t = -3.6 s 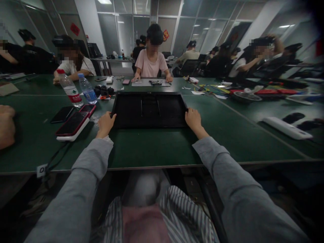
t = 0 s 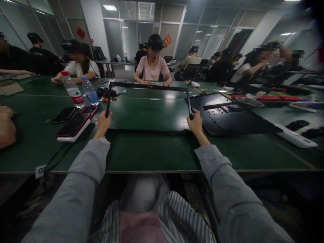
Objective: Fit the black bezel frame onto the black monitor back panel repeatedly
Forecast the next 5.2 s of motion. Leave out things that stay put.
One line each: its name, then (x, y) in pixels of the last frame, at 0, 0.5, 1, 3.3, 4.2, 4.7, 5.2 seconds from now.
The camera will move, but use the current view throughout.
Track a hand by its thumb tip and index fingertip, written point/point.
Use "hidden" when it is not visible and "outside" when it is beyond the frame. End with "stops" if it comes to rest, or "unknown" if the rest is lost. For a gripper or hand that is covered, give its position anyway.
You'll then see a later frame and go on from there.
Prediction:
black bezel frame: (149, 108) (148, 118) (147, 119) (149, 90) (152, 110) (152, 109) (151, 113)
black monitor back panel: (226, 113) (226, 113) (226, 113) (177, 107) (151, 113) stops
left hand: (112, 114)/(111, 112) (113, 120)/(111, 121) (121, 121)/(115, 117) (121, 114)/(116, 114) (126, 123)/(120, 119) (124, 127)/(118, 124) (124, 126)/(119, 125)

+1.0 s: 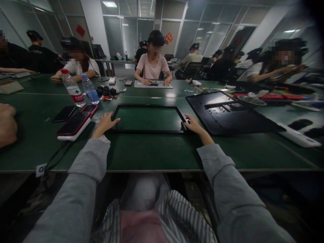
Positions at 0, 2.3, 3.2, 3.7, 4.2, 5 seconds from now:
black bezel frame: (148, 118) (149, 88) (153, 109) (152, 107) (152, 112) (151, 113)
black monitor back panel: (227, 113) (178, 105) (152, 112) stops
left hand: (121, 120)/(115, 115) (121, 113)/(117, 113) (126, 122)/(121, 118) (125, 126)/(119, 123) (125, 125)/(119, 124) (112, 117)/(111, 114)
right hand: (184, 123)/(183, 116) (191, 117)/(199, 107) (191, 114)/(193, 106) (188, 118)/(191, 107) (187, 120)/(189, 110) (187, 119)/(190, 110)

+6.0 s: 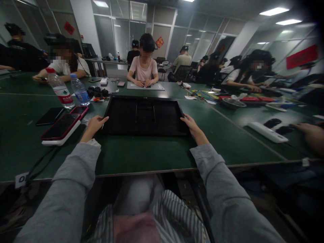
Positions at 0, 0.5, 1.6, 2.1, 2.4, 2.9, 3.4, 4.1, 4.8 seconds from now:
black bezel frame: (145, 115) (147, 117) (211, 112) (198, 103) (189, 97) (145, 104) (141, 114) (140, 118) (143, 109)
black monitor back panel: (145, 116) (147, 117) (211, 113) stops
left hand: (108, 118)/(104, 121) (100, 116)/(101, 119) (96, 117)/(96, 116) (97, 117)/(96, 116) (97, 115)/(96, 115) (107, 113)/(101, 108) (103, 120)/(104, 120) (119, 128)/(115, 119) (118, 122)/(113, 122)
right hand: (180, 119)/(180, 114) (181, 118)/(182, 111) (221, 128)/(237, 123) unknown

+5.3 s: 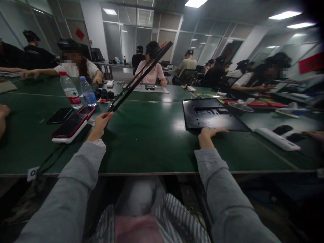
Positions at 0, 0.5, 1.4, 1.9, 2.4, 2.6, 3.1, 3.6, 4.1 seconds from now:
black bezel frame: (138, 80) (141, 79) (148, 108) (148, 112) (147, 112) (147, 112) (147, 113) (146, 115) (147, 118)
black monitor back panel: (213, 114) (185, 114) (147, 113) (147, 113) (147, 113) (147, 113) (147, 114) (146, 116) (147, 119)
left hand: (115, 112)/(111, 115) (115, 112)/(110, 114) (123, 123)/(120, 120) (123, 122)/(120, 124) (113, 118)/(111, 118) (112, 118)/(111, 118) (111, 118)/(109, 117) (111, 117)/(106, 115) (110, 117)/(107, 117)

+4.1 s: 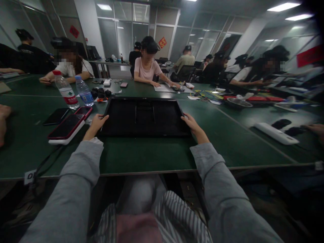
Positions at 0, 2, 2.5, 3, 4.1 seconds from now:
black bezel frame: (145, 117) hidden (170, 93) (143, 102) (141, 117)
black monitor back panel: (145, 117) (212, 114) stops
left hand: (108, 117)/(105, 117) (98, 115)/(101, 120) (100, 113)/(99, 113) (103, 113)/(103, 114) (120, 125)/(116, 119)

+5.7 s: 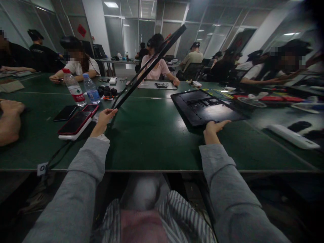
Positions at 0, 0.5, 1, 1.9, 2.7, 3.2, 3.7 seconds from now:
black bezel frame: (144, 73) (158, 93) (152, 108) (152, 111) (152, 112) (149, 112) (149, 112)
black monitor back panel: (205, 108) (156, 112) (152, 112) (152, 112) (152, 113) (149, 113) (149, 112)
left hand: (119, 108)/(114, 112) (123, 116)/(118, 114) (126, 123)/(120, 120) (127, 121)/(122, 125) (116, 114)/(115, 117) (113, 114)/(111, 116) (108, 113)/(110, 118)
right hand: (210, 122)/(225, 117) (188, 113)/(190, 108) (187, 112)/(189, 106) (187, 117)/(188, 109) (186, 114)/(187, 112) (183, 114)/(184, 110) (185, 115)/(184, 109)

